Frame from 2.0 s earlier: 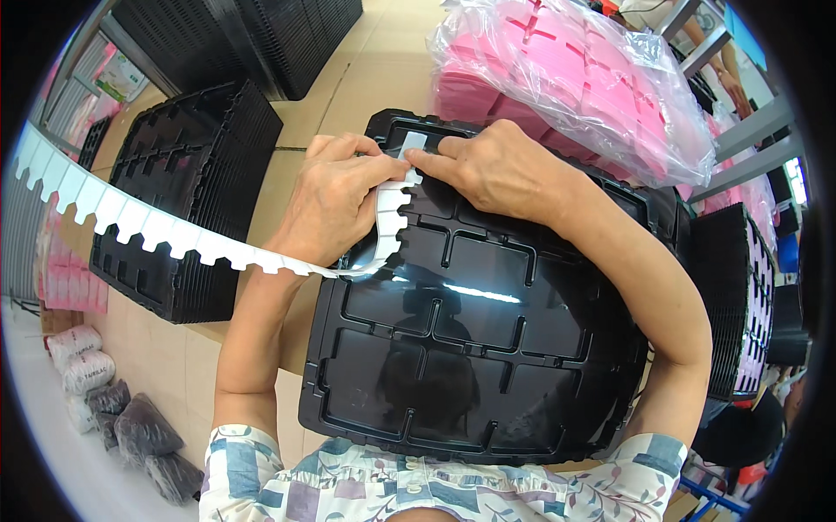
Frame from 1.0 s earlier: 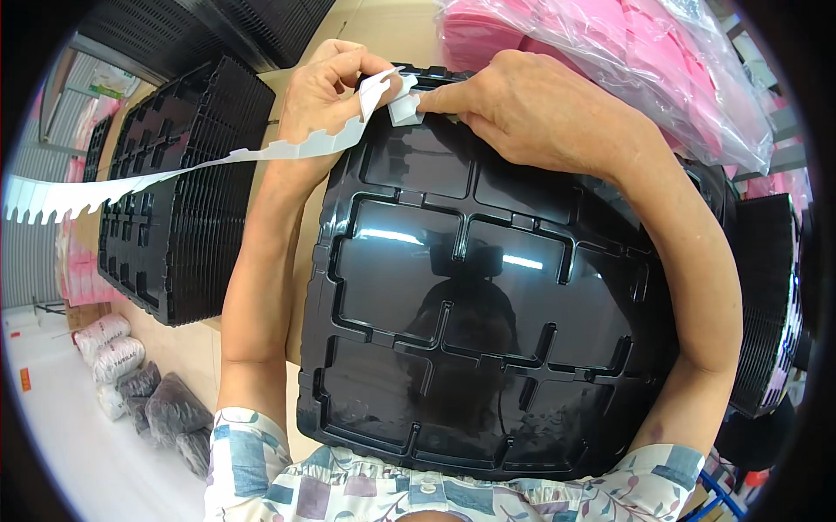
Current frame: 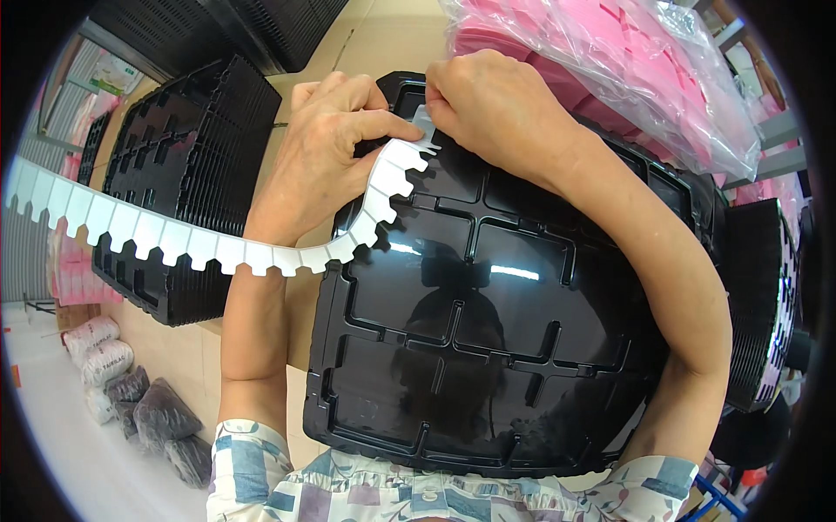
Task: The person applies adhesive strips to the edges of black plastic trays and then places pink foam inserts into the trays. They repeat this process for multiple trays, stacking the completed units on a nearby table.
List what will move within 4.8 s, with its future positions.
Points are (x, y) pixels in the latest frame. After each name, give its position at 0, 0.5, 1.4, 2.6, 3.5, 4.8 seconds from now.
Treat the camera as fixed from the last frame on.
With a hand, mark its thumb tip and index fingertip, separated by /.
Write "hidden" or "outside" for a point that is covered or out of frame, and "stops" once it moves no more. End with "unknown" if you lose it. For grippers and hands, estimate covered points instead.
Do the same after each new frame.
long white adhesive tab strip: (229, 253) (237, 273) (194, 213) (247, 451) (294, 423) (261, 373)
small white adhesive tab: hidden hidden hidden hidden (459, 494) (657, 196)
left hand: (405, 158)/(406, 134) (405, 161)/(408, 136) (306, 82)/(314, 78) (355, 506)/(360, 505) (451, 471)/(456, 466) (453, 452)/(470, 424)
right hand: (443, 104)/(454, 101) (434, 113)/(449, 112) (466, 115)/(454, 113) (420, 514)/(418, 499) (475, 492)/(467, 509) (667, 192)/(667, 189)

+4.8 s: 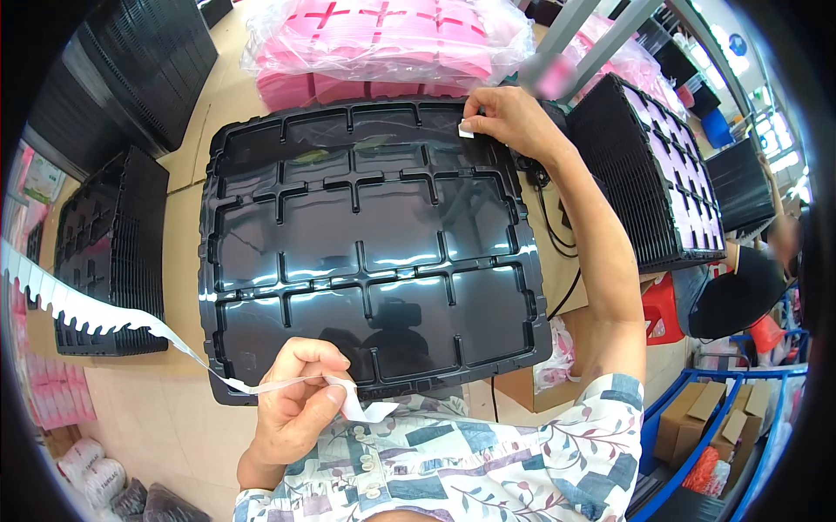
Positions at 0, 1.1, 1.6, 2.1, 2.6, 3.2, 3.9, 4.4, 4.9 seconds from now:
long white adhesive tab strip: (163, 331) (154, 338) (154, 336) (165, 339) (204, 269) (206, 275) (281, 324) (285, 297) (287, 306)
small white adhesive tab: (466, 129) (465, 133) (462, 132) (519, 126) (492, 312) hidden hidden hidden hidden
small white adhesive tab: hidden hidden hidden hidden hidden (395, 398) (504, 322) (501, 318) (497, 321)
left hand: (334, 390)/(334, 357) (336, 395)/(331, 367) (334, 397)/(326, 367) (316, 383)/(303, 369) (367, 312)/(372, 295) (378, 303)/(392, 307) (414, 394)/(409, 386) (412, 377)/(409, 371) (413, 372)/(408, 366)
right hand: (472, 121)/(475, 119) (472, 119)/(480, 117) (466, 126)/(475, 121) (524, 114)/(516, 118) (472, 262)/(447, 284) (418, 373)/(415, 376) (505, 300)/(509, 295) (504, 298)/(512, 292) (506, 304)/(515, 305)

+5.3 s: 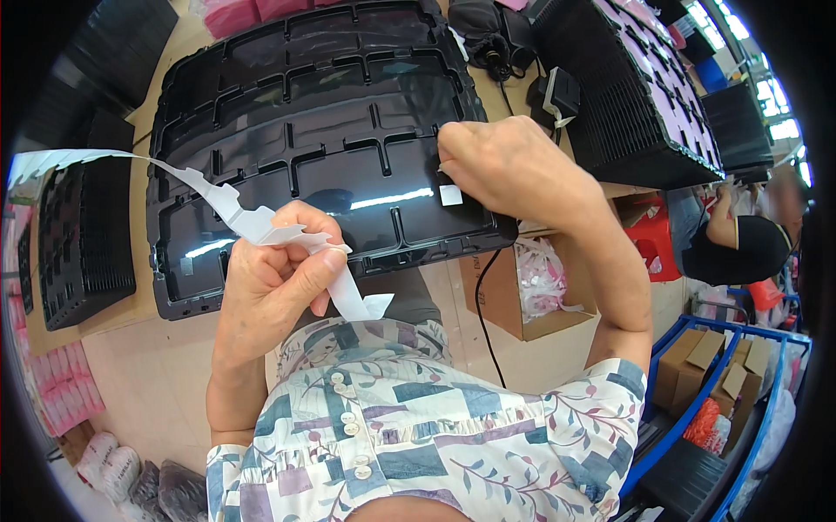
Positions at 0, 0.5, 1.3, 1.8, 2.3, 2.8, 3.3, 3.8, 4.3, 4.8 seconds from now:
long white adhesive tab strip: (196, 180) (190, 188) (177, 228) (182, 226) (182, 230) (185, 239) (183, 246) (184, 246) (112, 285) (45, 295)
small white adhesive tab: (451, 194) (451, 194) (451, 194) (450, 195) (447, 195) (450, 194) (443, 195) (533, 216) hidden hidden
left hand: (337, 251)/(334, 247) (331, 251)/(330, 248) (318, 254)/(308, 252) (335, 273)/(331, 265) (337, 274)/(332, 270) (338, 275)/(330, 273) (338, 276)/(330, 274) (336, 275)/(329, 269) (235, 380)/(227, 367) (134, 367)/(129, 361)
right hand: (454, 160)/(470, 155) (573, 228)/(590, 224) (574, 228)/(582, 235) (468, 197)/(480, 192) (474, 194)/(481, 195) (482, 191)/(486, 188) (469, 196)/(474, 197) (546, 217)/(553, 216) (581, 253)/(589, 262) outside

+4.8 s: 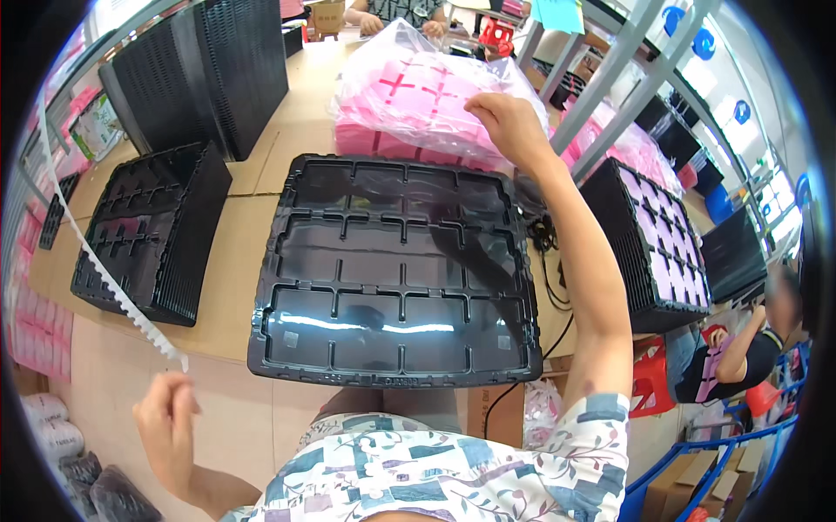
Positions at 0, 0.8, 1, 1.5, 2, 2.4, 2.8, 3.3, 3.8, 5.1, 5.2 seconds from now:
pink foam insert sheet: (425, 94) (452, 96) (451, 92) (422, 177) (418, 232) (417, 278) (410, 295) (397, 295) (384, 294) (405, 297) (401, 298)
left hand: (193, 392)/(187, 384) (417, 103)/(402, 64) (410, 73)/(406, 44) (349, 234)/(370, 215) (303, 263)/(326, 241) (273, 312)/(293, 296) (265, 337)/(280, 321) (272, 346)/(287, 328) (278, 339)/(296, 323) (265, 349)/(282, 330) (271, 347)/(286, 333)
right hand: (477, 116)/(475, 113) (479, 34)/(484, 44) (488, 42)/(486, 59) (487, 260)/(494, 216) (534, 294)/(530, 282) (533, 333)/(530, 327) (525, 356)/(524, 350) (532, 360)/(527, 344) (527, 357)/(523, 346) (521, 374)/(522, 351) (505, 391)/(516, 357)

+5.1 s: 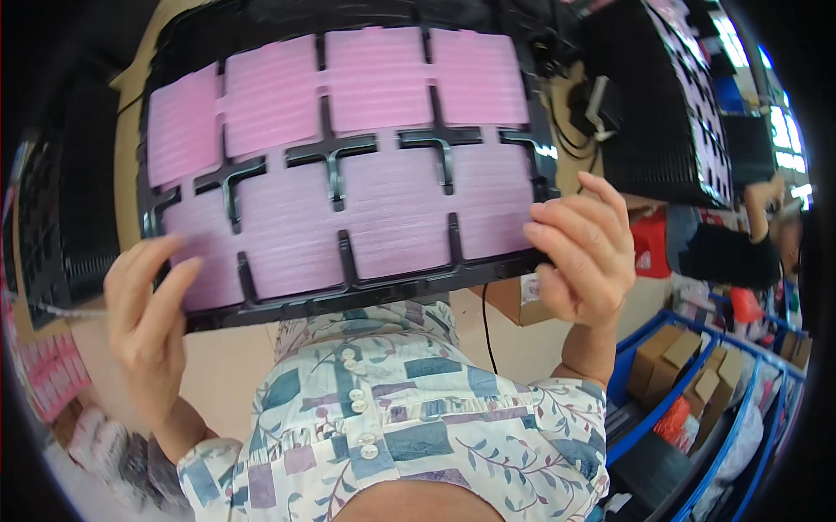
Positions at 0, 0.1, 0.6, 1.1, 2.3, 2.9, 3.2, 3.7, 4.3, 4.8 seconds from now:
black plastic tray: (340, 137) (340, 137) (340, 137) (340, 137) (340, 137) (340, 137) (340, 137) (340, 137) (342, 110) (317, 118)
pink foam insert sheet: (340, 157) (336, 159) (310, 157) (334, 151) (334, 104) (327, 102) (322, 102) (329, 100) (330, 102) (302, 123)
left hand: (174, 301)/(182, 269) (180, 294)/(189, 267) (208, 277)/(211, 244) (191, 222)/(184, 164) (333, 259)/(358, 174) (262, 122)/(260, 40) (227, 89)/(205, 38) (243, 88)/(218, 26) (185, 49)/(206, 29) (175, 76)/(181, 57)
right hand: (535, 260)/(535, 227) (512, 286)/(526, 232) (503, 291)/(509, 201) (526, 185)/(535, 136) outside outside (473, 29)/(465, 8) (472, 26)/(468, 8) (480, 9)/outside (529, 20)/outside

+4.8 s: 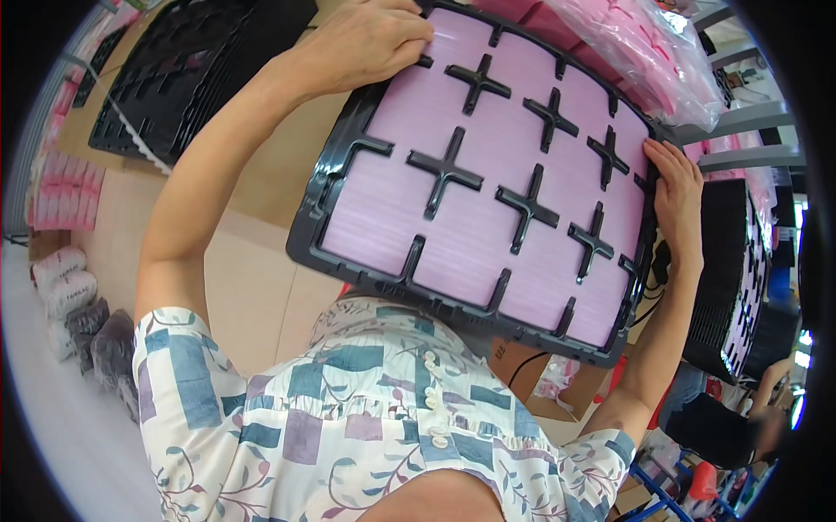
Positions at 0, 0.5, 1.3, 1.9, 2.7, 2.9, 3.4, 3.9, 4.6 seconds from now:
long white adhesive tab strip: (128, 125) (128, 125) (128, 125) (128, 125) (128, 125) (128, 125) (143, 109) (222, 154) (259, 227)
black plastic tray: (496, 163) (505, 168) (612, 237) (749, 302) (759, 306) (758, 293) (749, 344) stops
pink foam insert sheet: (496, 163) (507, 174) (635, 259) (751, 300) (760, 304) (759, 291) (751, 344) stops
left hand: (419, 46)/(428, 34) (337, 306)/(344, 222) (269, 207)/(283, 111) (738, 289)/(732, 220) (357, 147)/(377, 92) (282, 170)/(287, 128) (146, 117)/(152, 108) (223, 138)/(245, 128) (283, 191)/(285, 184)
right hand: (665, 175)/(651, 144) (590, 353)/(612, 298) (591, 366)/(651, 313) (728, 392)/(736, 378) (722, 308)/(733, 295) (725, 306)/(738, 292) (466, 329)/(458, 313) (329, 289)/(332, 225) (371, 333)/(366, 278)

